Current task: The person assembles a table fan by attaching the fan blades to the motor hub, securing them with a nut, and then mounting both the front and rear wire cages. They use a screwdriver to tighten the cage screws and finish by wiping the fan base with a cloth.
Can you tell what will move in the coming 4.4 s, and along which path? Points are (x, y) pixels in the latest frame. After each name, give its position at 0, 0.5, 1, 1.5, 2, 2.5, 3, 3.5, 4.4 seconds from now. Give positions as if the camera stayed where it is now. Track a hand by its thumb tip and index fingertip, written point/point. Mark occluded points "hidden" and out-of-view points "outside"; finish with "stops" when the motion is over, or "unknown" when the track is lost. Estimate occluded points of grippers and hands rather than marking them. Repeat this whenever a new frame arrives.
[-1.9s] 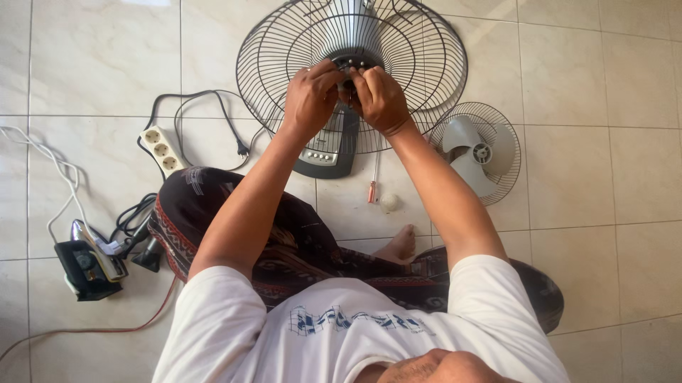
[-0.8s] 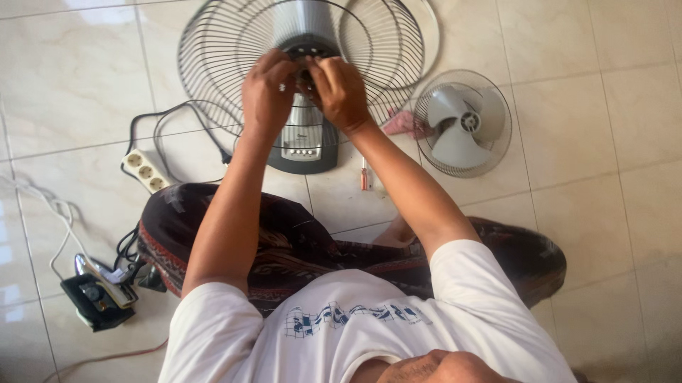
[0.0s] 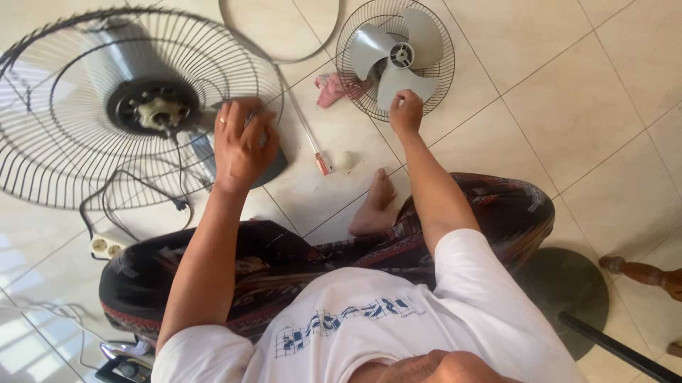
grey three-blade fan propeller: (401, 55) (396, 56) (414, 26) (373, 90) (270, 140) (182, 131) (225, 134) (272, 121) (329, 93)
table fan with black rear wire cage: (149, 106) (149, 106) (149, 106) (149, 106) (149, 106) (149, 106) (149, 106) (170, 95) (210, 117)
left hand: (264, 124)/(270, 115) (272, 129)/(277, 123) (270, 129)/(275, 120) (285, 138)/(243, 92) (216, 151)/(228, 146) (152, 158)/(164, 148) (228, 205)/(211, 161) (142, 164)/(131, 160) (245, 194)/(227, 209)
right hand: (396, 93)/(397, 92) (399, 93)/(411, 74) (432, 29)/(444, 55) (482, 113)/(426, 89) (363, 76)/(348, 66) (218, 157)/(224, 115) (243, 135)/(268, 103) (272, 144)/(282, 105) (339, 119)/(344, 88)

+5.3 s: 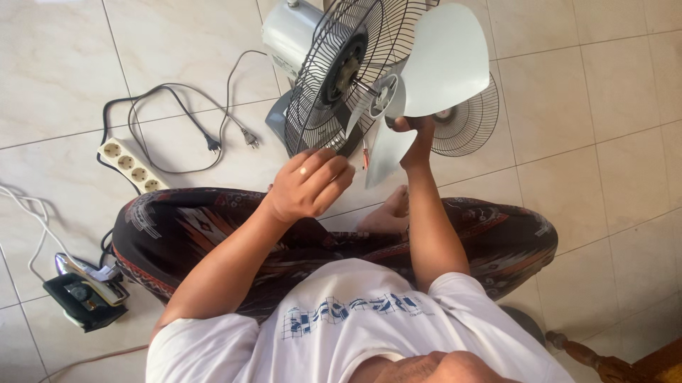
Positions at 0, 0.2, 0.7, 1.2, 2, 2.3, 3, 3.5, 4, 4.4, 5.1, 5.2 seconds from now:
grey three-blade fan propeller: (396, 96) (393, 94) (393, 100) (406, 95) (412, 99) (410, 92) (408, 83) (409, 80) (396, 87) (359, 110) (345, 111) (354, 110)
table fan with black rear wire cage: (339, 69) (340, 67) (340, 67) (350, 70) (357, 73) (361, 72) (362, 77) (362, 78) (358, 74) (339, 80) (334, 76) (330, 77)
left hand: (339, 172)/(347, 168) (312, 144)/(297, 127) (298, 108)/(290, 45) (345, 162)/(340, 75) (360, 168)/(353, 85) (363, 171)/(358, 90) (382, 181)/(373, 102) (380, 183)/(373, 104) (369, 171)/(360, 94) (285, 140)/(294, 67) (240, 115)/(236, 63) (249, 116)/(238, 66)
right hand: (396, 115)/(400, 109) (394, 115)/(398, 106) (399, 115)/(393, 115) (413, 108)/(400, 104) (410, 118)/(407, 109) (395, 123)/(400, 109) (390, 124)/(397, 101) (391, 124)/(396, 101) (387, 114)/(389, 105) (364, 123)/(381, 122) (333, 139)/(350, 150) (332, 133)/(352, 122)

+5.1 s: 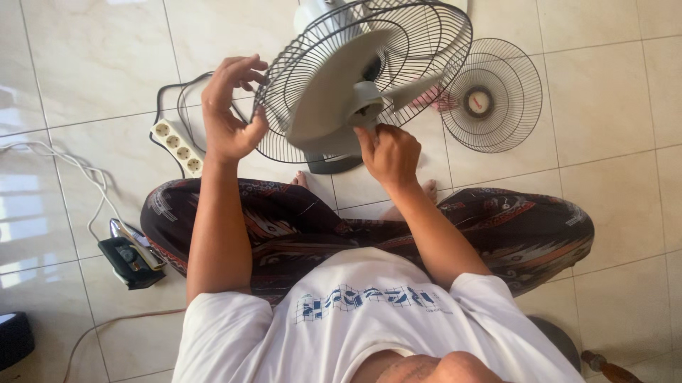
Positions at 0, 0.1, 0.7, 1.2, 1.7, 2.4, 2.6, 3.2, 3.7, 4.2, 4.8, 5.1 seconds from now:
grey three-blade fan propeller: (362, 104) (362, 102) (374, 96) (363, 97) (363, 97) (363, 97) (354, 82) (342, 70) (349, 64) (360, 69) stops
table fan with black rear wire cage: (357, 69) (353, 69) (356, 63) (338, 67) (340, 69) (337, 47) stops
white blade cap nut: hidden hidden (419, 157) (419, 157) (419, 157) (419, 157) (419, 157) (419, 157) (419, 157) (419, 157) (424, 155) (463, 135)
left hand: (262, 108)/(259, 58) (270, 109)/(260, 60) (262, 97)/(252, 75) (248, 89)/(229, 59) (249, 79)/(255, 73) (237, 47)/(245, 42) (238, 51)/(229, 34) (233, 96)/(218, 37) (223, 103)/(225, 59) (311, 112)/(318, 107) (338, 109)/(343, 106) (323, 103)/(326, 95)
right hand: (358, 134)/(375, 145) (354, 127)/(375, 116) (347, 130)/(355, 114) (448, 88)/(465, 78) (454, 70)/(437, 40) (476, 54)/(471, 24) (352, 118)/(360, 94) (343, 83)/(356, 83) (358, 78)/(368, 103) (432, 118)/(433, 120) (408, 163)/(410, 153) (452, 127)/(461, 127)

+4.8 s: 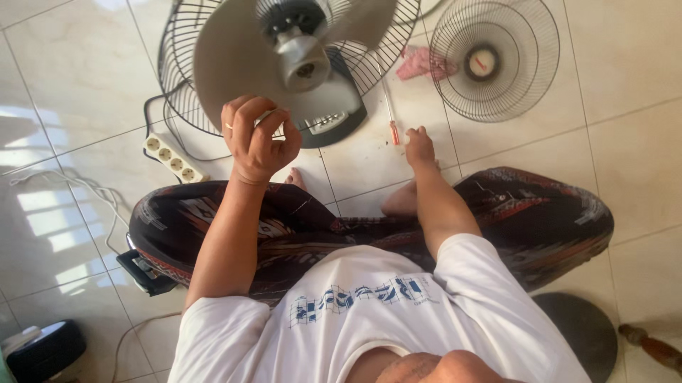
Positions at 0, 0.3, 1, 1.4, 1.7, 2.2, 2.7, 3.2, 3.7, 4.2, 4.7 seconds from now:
grey three-blade fan propeller: (302, 64) (302, 64) (287, 76) (284, 74) (285, 73) (289, 69) stops
white blade cap nut: (410, 138) (444, 114) (227, 139) (204, 134) (200, 137) (202, 140) (206, 136) (215, 136) (208, 141) (198, 147) (200, 148)
left hand: (283, 111)/(284, 110) (265, 108)/(260, 102) (269, 95)/(263, 96) (269, 96)/(266, 94) (268, 96)/(264, 94) (272, 93)/(265, 94) (272, 92)/(266, 91) (274, 96)/(267, 93) stops
right hand: (405, 143)/(406, 131) (446, 100)/(456, 98) (304, 110)/(319, 91) (300, 101)/(310, 79) (298, 100)/(304, 83) (303, 104)/(290, 91) (300, 102)/(296, 82) (288, 101)/(310, 84) (300, 104)/(280, 89) (298, 107)/(283, 96) (291, 116)/(292, 96)

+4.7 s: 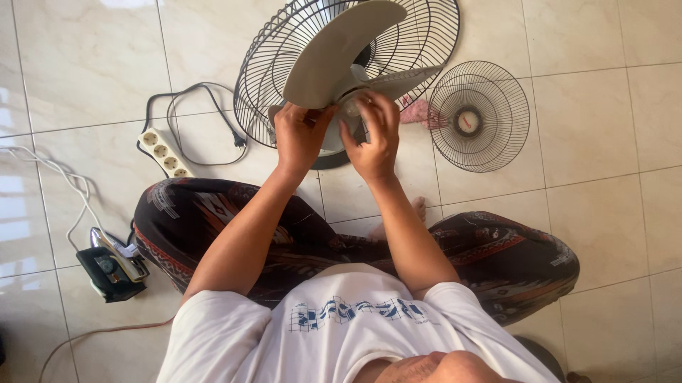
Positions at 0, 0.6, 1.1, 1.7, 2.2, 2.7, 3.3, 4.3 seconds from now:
right hand: (344, 123)/(357, 104) (345, 110)/(364, 95) (348, 121)/(347, 104) (342, 109)/(363, 95) (347, 118)/(350, 99) (344, 118)/(368, 99) (347, 115)/(350, 97) (341, 108)/(364, 90)

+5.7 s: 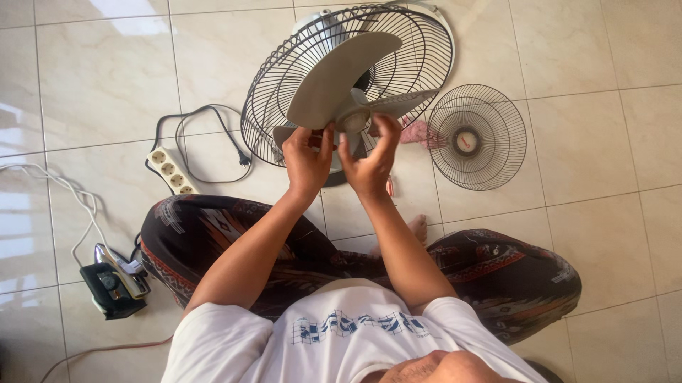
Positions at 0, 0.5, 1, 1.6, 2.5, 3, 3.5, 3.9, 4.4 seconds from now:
right hand: (346, 135)/(374, 116) (342, 129)/(362, 112) (348, 133)/(344, 119) (343, 126)/(363, 112) (340, 129)/(357, 116) (345, 122)/(363, 123) (345, 129)/(360, 118) (342, 122)/(357, 126) (344, 122)/(363, 123)

